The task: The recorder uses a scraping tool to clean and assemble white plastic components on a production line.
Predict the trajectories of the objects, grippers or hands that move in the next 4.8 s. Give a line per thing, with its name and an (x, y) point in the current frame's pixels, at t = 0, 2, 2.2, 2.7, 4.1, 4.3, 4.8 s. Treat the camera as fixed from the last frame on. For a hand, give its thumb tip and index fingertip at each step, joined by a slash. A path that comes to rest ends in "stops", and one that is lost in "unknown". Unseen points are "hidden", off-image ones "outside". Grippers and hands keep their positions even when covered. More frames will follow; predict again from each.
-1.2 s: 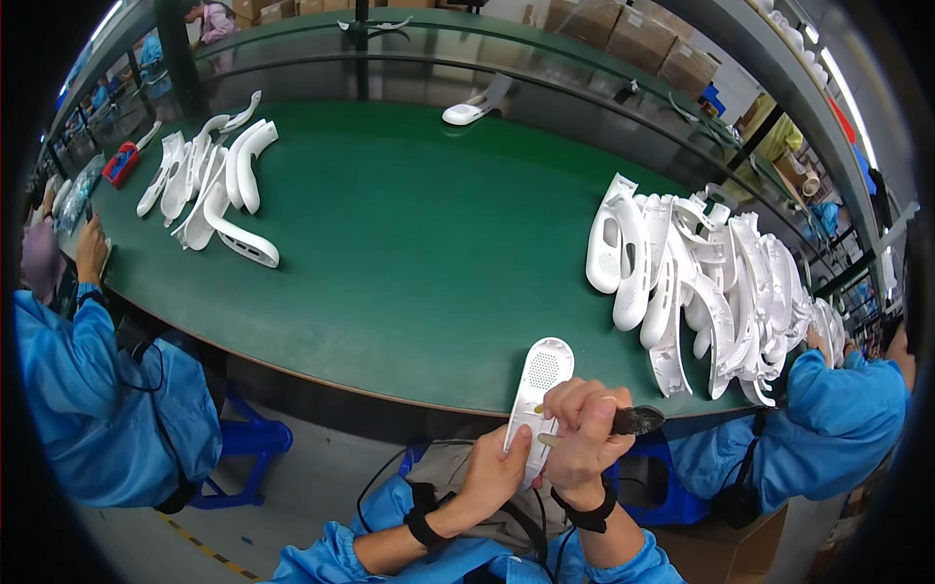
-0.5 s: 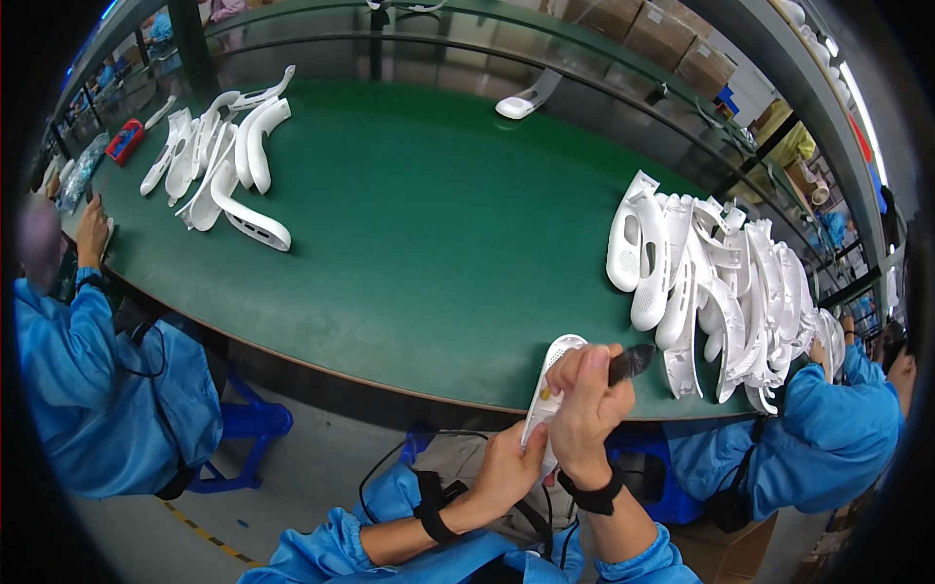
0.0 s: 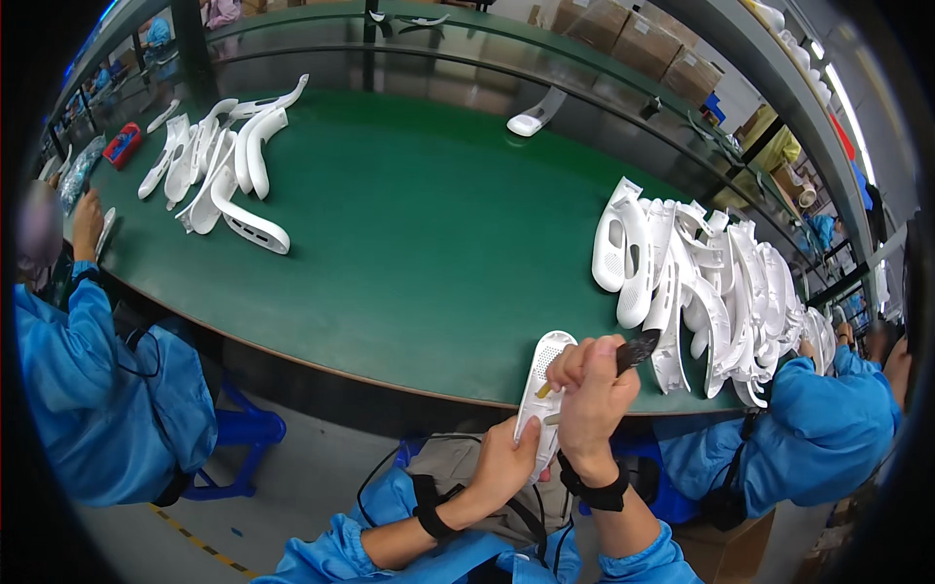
black cutters with yellow scraping tool: (617, 359) (642, 363) (682, 404) (658, 398) (650, 452) (652, 461) (644, 437)
curved white plastic shell: (541, 399) (560, 400) (651, 292) (632, 161) stops
curved white plastic shell: (538, 115) (538, 115) (538, 115) (538, 115) (543, 417) (547, 408) (552, 404)
left hand: (537, 418)/(548, 438) (538, 418)/(544, 419) (563, 327)/(567, 301) (614, 160)/(606, 136) (525, 446)/(527, 424) (530, 428)/(535, 422) (538, 414)/(545, 426)
right hand: (605, 336)/(592, 369) (652, 340)/(628, 371) (693, 384)/(668, 411) (650, 388)/(638, 413) (645, 437)/(629, 453) (648, 444)/(625, 455) (644, 422)/(617, 435)

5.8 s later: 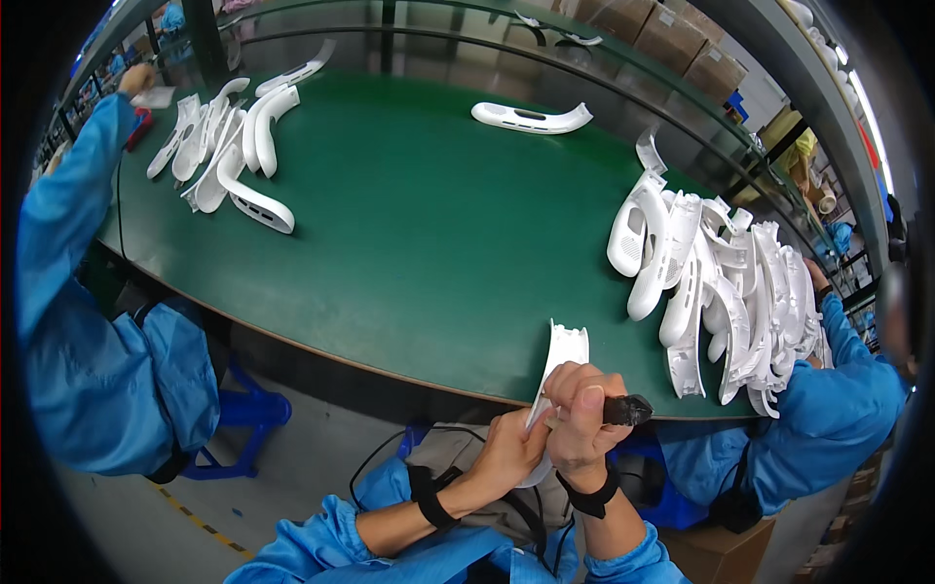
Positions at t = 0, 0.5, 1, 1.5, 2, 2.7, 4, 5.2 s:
black cutters with yellow scraping tool: (608, 412) (615, 416) (655, 431) (626, 449) (649, 395) (641, 380) (625, 356) (617, 398)
curved white plastic shell: (552, 383) (553, 385) (558, 398) (564, 393) (573, 386) (570, 378) (545, 424) (545, 395)
left hand: (549, 414)/(546, 430) (549, 414)/(548, 428) (555, 409)/(554, 423) (559, 410)/(556, 429) (561, 410)/(557, 431) (560, 411)/(560, 419) (555, 451)/(563, 445) (541, 410)/(548, 431)
right hand: (593, 395)/(582, 407) (606, 396)/(591, 412) (648, 406)/(624, 418) (625, 425)/(605, 429) (648, 368)/(626, 397) (639, 356)/(619, 381) (618, 375)/(623, 368) (603, 376)/(586, 397)

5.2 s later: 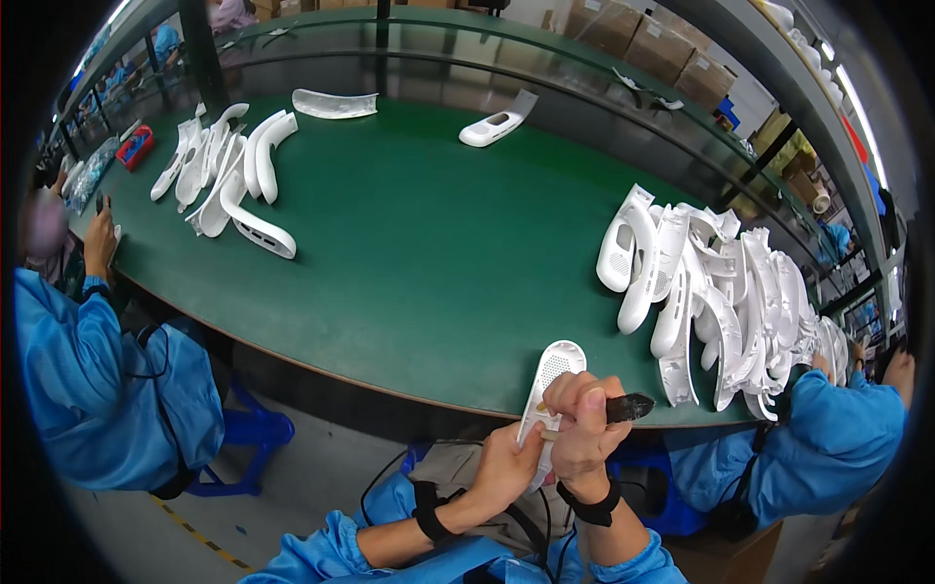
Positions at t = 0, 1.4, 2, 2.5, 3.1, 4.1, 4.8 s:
black cutters with yellow scraping tool: (609, 409) (611, 413) (635, 362) (629, 363) (676, 402) (681, 402) (680, 456)
curved white plastic shell: (544, 409) (535, 403) (539, 405) (556, 400) (645, 209) (645, 152) (645, 152)
curved white plastic shell: (500, 123) (500, 123) (500, 123) (500, 123) (500, 123) (700, 123) (566, 440)
left hand: (539, 423)/(547, 443) (550, 424)/(551, 442) (546, 426)/(560, 436) (540, 427)/(550, 432) (560, 222)/(567, 220) (642, 119)/(645, 135) (526, 430)/(535, 432)
right hand: (595, 388)/(581, 409) (596, 387)/(590, 409) (631, 340)/(617, 369) (618, 346)/(605, 374) (677, 385)/(658, 403) (679, 384)/(659, 408) (681, 440)/(656, 451)

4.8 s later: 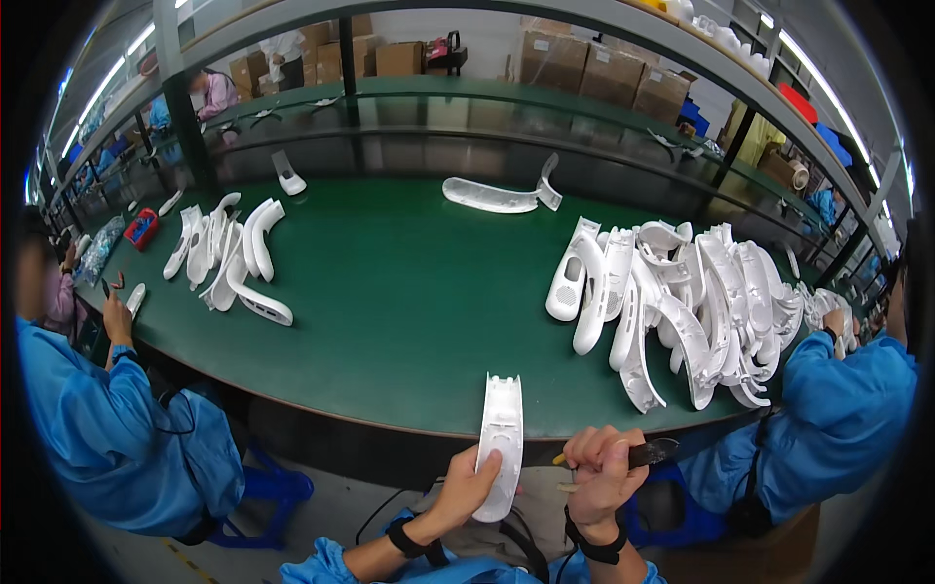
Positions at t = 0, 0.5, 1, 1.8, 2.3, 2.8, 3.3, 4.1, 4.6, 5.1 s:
black cutters with yellow scraping tool: (630, 456) (578, 462) (556, 454) (554, 412) (569, 450) (570, 429) (591, 477) (580, 409) (591, 439) (557, 438)
curved white plastic shell: (500, 445) (516, 437) (526, 427) (520, 428) (531, 426) (532, 424) (510, 433) (515, 477) (516, 440) (519, 436)
left hand: (501, 453)/(512, 456) (508, 444)/(526, 457) (513, 446)/(519, 468) (514, 445)/(525, 463) (518, 444)/(527, 461) (521, 448)/(533, 463) (515, 446)/(534, 449) (513, 493)/(529, 484) (507, 449)/(522, 461) (512, 448)/(518, 470)
right hand: (623, 440)/(607, 454) (562, 450)/(554, 454) (538, 442)/(530, 444) (538, 402)/(534, 421) (554, 431)/(549, 442) (552, 408)/(545, 423) (562, 470)/(574, 476) (563, 433)/(549, 417) (577, 423)/(566, 441) (534, 421)/(529, 436)

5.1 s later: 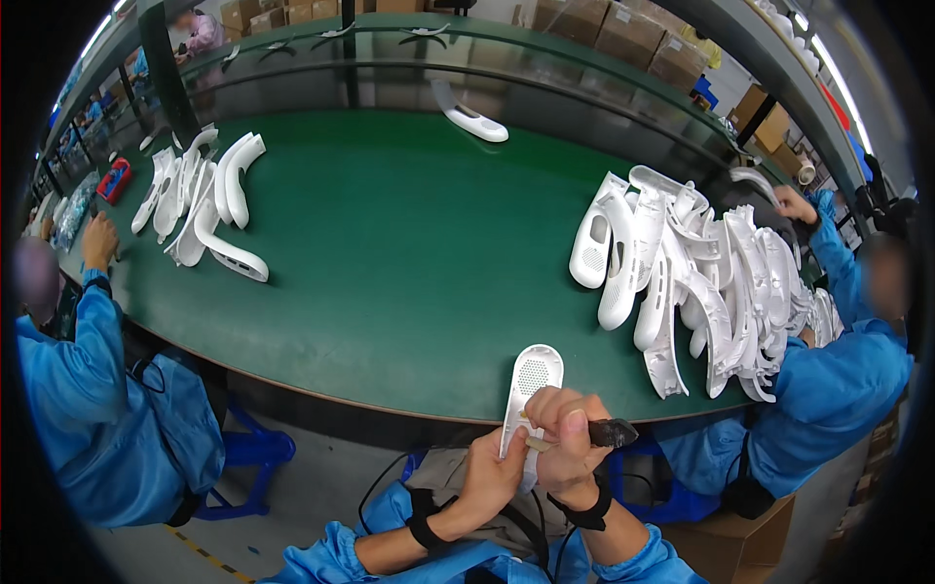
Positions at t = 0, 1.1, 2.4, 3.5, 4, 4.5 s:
black cutters with yellow scraping tool: (592, 432) (615, 419) (585, 383) hidden hidden hidden
curved white plastic shell: (524, 409) (532, 410) (531, 412) (488, 420) (501, 326) (504, 107)
left hand: (523, 428)/(528, 452) (525, 427)/(541, 443) (528, 436)/(538, 438) (508, 433)/(500, 452) (505, 293)/(515, 302) (547, 121)/(528, 99)
right hand: (568, 413)/(557, 427) (603, 395)/(590, 423) (569, 361)/(567, 390) unknown

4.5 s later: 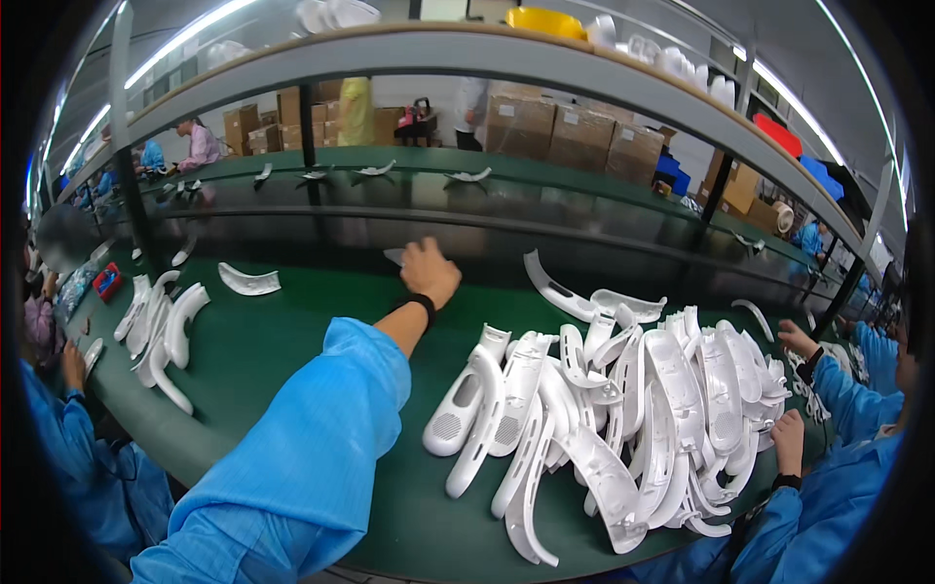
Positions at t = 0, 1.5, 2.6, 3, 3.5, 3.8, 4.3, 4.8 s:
black cutters with yellow scraping tool: hidden (676, 582) outside outside outside outside (356, 573) (339, 525)
curved white plastic shell: (400, 257) (398, 324) stops
curved white plastic shell: (555, 291) (316, 317) (374, 567) (380, 559) (389, 554) (386, 552) (375, 548) (369, 550)
left hand: (449, 263)/(429, 243) (327, 282)/(336, 253) (358, 568)/(381, 572) (369, 569)/(395, 575) (373, 567)/(396, 581) (371, 568)/(391, 579) (362, 568)/outside (362, 565)/(385, 581)
right hand: (777, 424)/(776, 432) (546, 444)/(564, 396) outside outside outside outside (341, 553)/(354, 571) (331, 509)/(337, 538)

